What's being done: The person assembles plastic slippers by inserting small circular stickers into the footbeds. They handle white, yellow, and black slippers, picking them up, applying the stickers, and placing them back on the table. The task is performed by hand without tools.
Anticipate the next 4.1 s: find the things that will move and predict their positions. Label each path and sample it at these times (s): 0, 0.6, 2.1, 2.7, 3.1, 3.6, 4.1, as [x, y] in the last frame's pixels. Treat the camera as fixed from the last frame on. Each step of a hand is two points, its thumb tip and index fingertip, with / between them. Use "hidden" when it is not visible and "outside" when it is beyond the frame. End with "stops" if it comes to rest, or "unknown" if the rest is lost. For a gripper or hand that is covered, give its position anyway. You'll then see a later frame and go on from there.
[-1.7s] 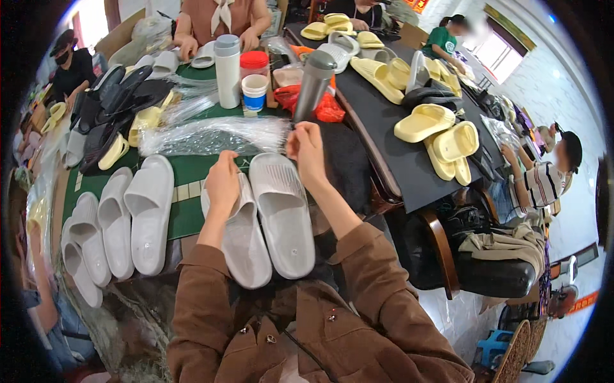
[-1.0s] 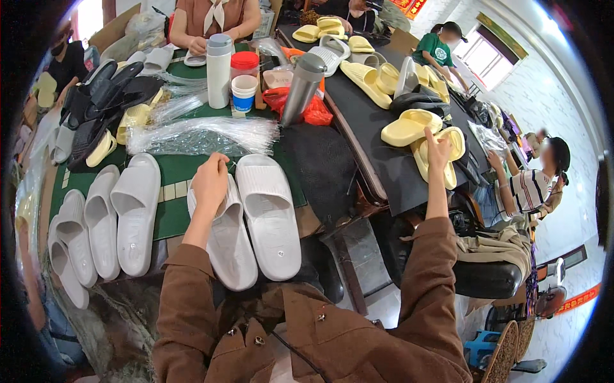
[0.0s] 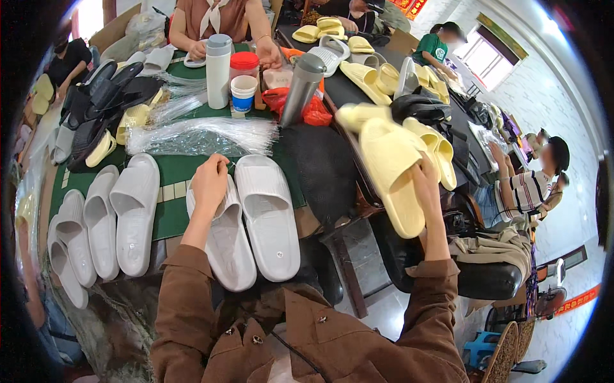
pair of white slippers: [248, 220] [250, 220] [244, 218] [243, 218] [143, 209] [95, 211] [93, 206]
pair of yellow slippers: [389, 163] [378, 144] [387, 174] [375, 179] [273, 200] [217, 196] [212, 205]
left hand: [222, 162]/[225, 161] [224, 163]/[227, 162] [266, 230]/[255, 202] [257, 228]/[245, 203] [158, 220]/[140, 188] [82, 222]/[76, 202] [101, 229]/[88, 213]
right hand: [413, 162]/[410, 151] [389, 141]/[391, 134] [397, 165]/[399, 159] [374, 169]/[372, 156] [281, 188]/[279, 173] [225, 183]/[226, 178] [265, 173]/[257, 159]

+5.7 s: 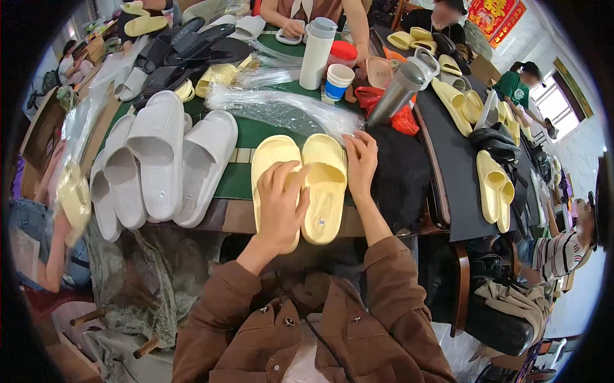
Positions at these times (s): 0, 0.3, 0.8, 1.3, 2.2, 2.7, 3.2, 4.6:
clear plastic tie: hidden [321, 157] [291, 265] [322, 261] [302, 204] hidden hidden [324, 136]
left hand: [306, 191]/[307, 166] [307, 163]/[314, 151] [264, 170]/[279, 167] [302, 228]/[314, 224] [284, 214]/[276, 188] [324, 210]/[295, 170] [313, 183]/[296, 178] [313, 184]/[298, 188]
right hand: [348, 142]/[348, 137] [330, 162]/[327, 156] [325, 237]/[318, 250] [323, 185]/[315, 192] [330, 188]/[328, 177] [312, 167]/[311, 166] [310, 169]/[310, 170] [338, 144]/[335, 142]

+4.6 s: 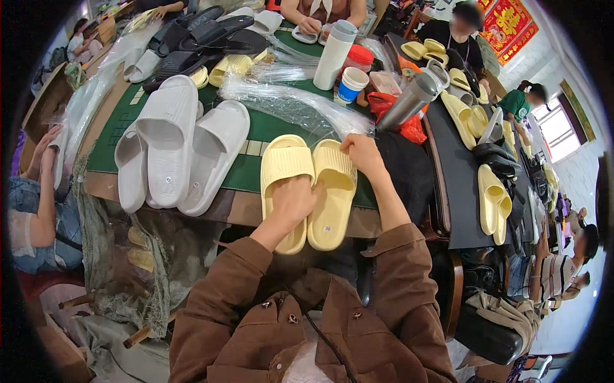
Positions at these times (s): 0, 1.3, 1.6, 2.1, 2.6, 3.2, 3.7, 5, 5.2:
clear plastic tie: [334, 137] [310, 129] [311, 129] [318, 129] [307, 131] [311, 135] [308, 125] [311, 130] [309, 130]
left hand: [321, 183]/[305, 186] [322, 180]/[305, 185] [322, 179]/[304, 183] [322, 181]/[304, 178] [322, 187]/[304, 174] [322, 193]/[303, 177] [305, 140]/[308, 123] [305, 129]/[304, 131] [308, 130]/[306, 134]
right hand: [346, 146]/[343, 144] [325, 146]/[321, 141] [323, 144]/[323, 142] [343, 119]/[343, 119] [317, 119]/[313, 121] [324, 120]/[320, 129] [313, 130]/[309, 121] [319, 130]/[312, 120] [314, 134]/[309, 128]

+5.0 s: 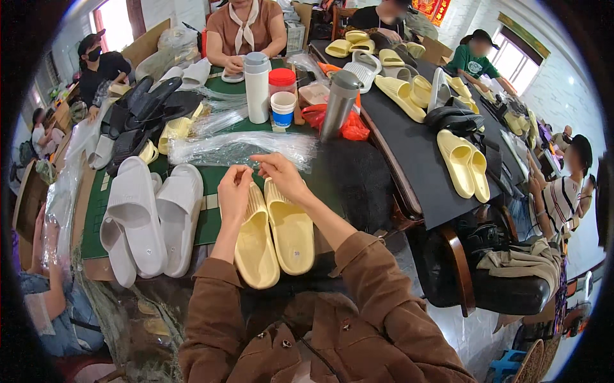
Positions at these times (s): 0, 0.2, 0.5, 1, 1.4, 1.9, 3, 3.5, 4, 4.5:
pair of yellow slippers: [463, 165] [463, 165] [463, 165] [463, 165] [463, 165] [463, 165] [463, 165] [463, 163] [463, 158] [454, 179]
clear plastic tie: hidden hidden hidden hidden hidden hidden [345, 181] [399, 178] [459, 232] hidden
right hand: [261, 165]/[252, 159] [258, 171]/[252, 167] [258, 172]/[253, 169] [257, 172]/[254, 170] [265, 161]/[263, 160] [277, 150]/[273, 153] [383, 162]/[380, 150] [476, 170]/[481, 165] [466, 157]/[474, 159] [460, 173]/[467, 178]

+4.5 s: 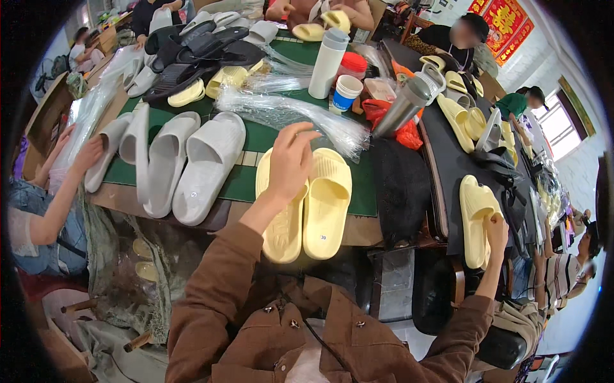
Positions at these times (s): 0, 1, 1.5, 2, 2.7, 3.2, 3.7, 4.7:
pair of yellow slippers: [305, 204] [306, 190] [282, 193] [222, 175] [195, 166] stops
pair of yellow slippers: [481, 218] [469, 225] [469, 223] [474, 228] [339, 208] [300, 192] [300, 192] [303, 199]
left hand: [308, 147]/[316, 135] [320, 223]/[315, 195] [294, 206]/[297, 187] [228, 182]/[232, 167] [204, 168]/[204, 157] [284, 190]/[279, 163] [307, 177]/[315, 156] [312, 185]/[317, 166]
right hand: [489, 214]/[493, 221] [476, 213]/[480, 227] [478, 216]/[482, 229] [484, 220]/[486, 229] [358, 196]/[363, 198] [326, 189]/[320, 176] [464, 96]/[457, 87] [353, 152]/[350, 148]

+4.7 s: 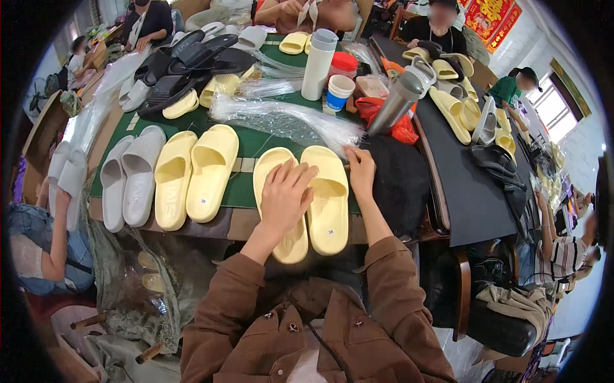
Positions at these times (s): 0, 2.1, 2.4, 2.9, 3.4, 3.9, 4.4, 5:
clear plastic tie: [345, 148] [310, 231] [307, 207] [306, 188] [322, 144] [302, 145] [285, 143] [297, 143]
left hand: [311, 187]/[315, 168] [307, 215]/[288, 185] [320, 213]/[295, 185] [313, 193]/[300, 191] [316, 188]/[303, 192] [317, 187]/[303, 192] [319, 189]/[304, 193] [302, 168]/[298, 155]
right hand: [350, 151]/[346, 148] [325, 194]/[321, 185] [313, 184]/[314, 190] [315, 186]/[313, 190] [332, 152]/[331, 148] [310, 142]/[314, 142] [286, 139]/[291, 140] [302, 134]/[299, 140]

